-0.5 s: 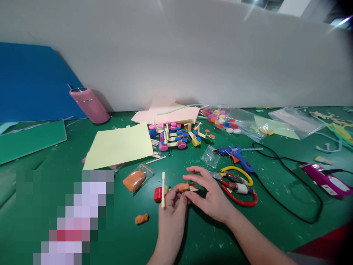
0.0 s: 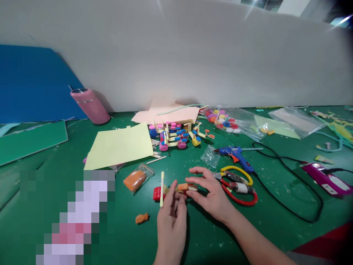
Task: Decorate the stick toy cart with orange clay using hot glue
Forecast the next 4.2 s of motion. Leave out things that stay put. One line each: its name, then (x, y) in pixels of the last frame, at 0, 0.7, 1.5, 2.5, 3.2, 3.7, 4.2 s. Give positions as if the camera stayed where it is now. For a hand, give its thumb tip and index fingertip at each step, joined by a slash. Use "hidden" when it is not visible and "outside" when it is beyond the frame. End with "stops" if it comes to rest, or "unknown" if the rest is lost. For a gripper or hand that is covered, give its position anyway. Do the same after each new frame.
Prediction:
left hand: (183, 196)/(176, 183) (181, 187)/(183, 183) (174, 191)/(181, 185) (187, 191)/(190, 203) (188, 191)/(190, 194) (189, 192)/(190, 190) (189, 192)/(191, 193)
right hand: (189, 192)/(185, 182) (189, 191)/(184, 183) (190, 194)/(184, 181) (181, 192)/(177, 184) (181, 191)/(176, 185) (192, 196)/(183, 187) (192, 194)/(184, 182)

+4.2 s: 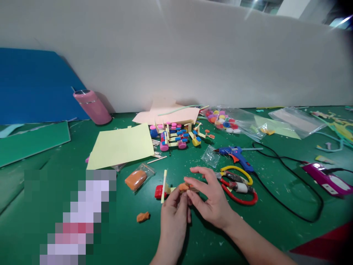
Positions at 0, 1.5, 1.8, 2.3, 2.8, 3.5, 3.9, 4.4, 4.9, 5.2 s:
left hand: (190, 191)/(191, 192) (189, 191)/(191, 196) (189, 192)/(191, 194) (189, 192)/(191, 192) (189, 193)/(186, 188) (183, 186)/(184, 182) (185, 186)/(187, 185) (184, 186)/(186, 182) (174, 191)/(187, 192) (179, 199)/(180, 198)
right hand: (192, 192)/(184, 181) (187, 191)/(181, 179) (188, 191)/(180, 186) (192, 195)/(183, 187) (199, 185)/(194, 172) (190, 192)/(184, 183) (189, 191)/(182, 184) (189, 194)/(184, 181) (189, 194)/(182, 185) (198, 188)/(194, 174)

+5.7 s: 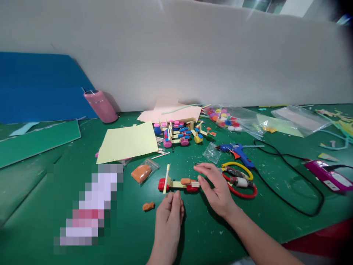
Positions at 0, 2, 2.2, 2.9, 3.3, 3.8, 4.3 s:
orange clay lump: (148, 207) (148, 207) (148, 207) (196, 230) (196, 227) (196, 229) (181, 215)
right hand: (202, 179)/(194, 169) (155, 247)/(144, 233) (182, 228)/(171, 223) (196, 243)/(187, 228) (198, 239)/(188, 223) (195, 232)/(192, 234) (198, 200)/(198, 192)

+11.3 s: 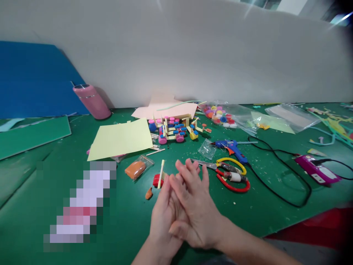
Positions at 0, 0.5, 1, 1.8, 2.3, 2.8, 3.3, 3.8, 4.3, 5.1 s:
small oval orange clay piece: hidden (182, 203) (187, 209) (193, 204) (189, 205) (186, 204) (185, 204) (183, 204) (183, 203) (187, 204)
left hand: (173, 176)/(189, 163) (183, 182)/(192, 176) (165, 185)/(188, 174) (197, 208)/(200, 208) (192, 206)/(195, 212) (187, 201)/(195, 205) (185, 201)/(191, 208) (183, 201)/(189, 207) (184, 201)/(190, 208) (188, 202)/(194, 205)
right hand: (167, 224)/(170, 172) (206, 180)/(194, 162) (187, 212)/(184, 202) (198, 203)/(197, 182) (196, 212)/(193, 184) (218, 184)/(220, 201) (205, 204)/(208, 205) (206, 196)/(200, 189) (209, 190)/(216, 214) (185, 218)/(180, 197)

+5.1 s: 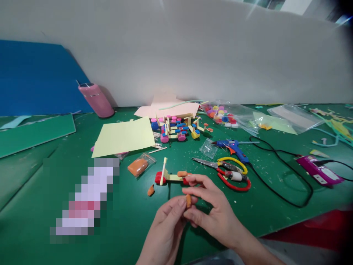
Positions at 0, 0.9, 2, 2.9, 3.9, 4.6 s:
small oval orange clay piece: (189, 200) (193, 206) (205, 189) (195, 200) (184, 197) (193, 202)
left hand: (190, 198)/(195, 201) (197, 217)/(186, 227) (183, 200)/(177, 215) (196, 195)/(201, 205) (178, 177)/(191, 173) (195, 195)/(204, 201)
right hand: (186, 214)/(182, 193) (193, 219)/(185, 200) (203, 193)/(196, 186) (193, 211)/(185, 190) (185, 210)/(179, 189) (188, 215)/(184, 191)

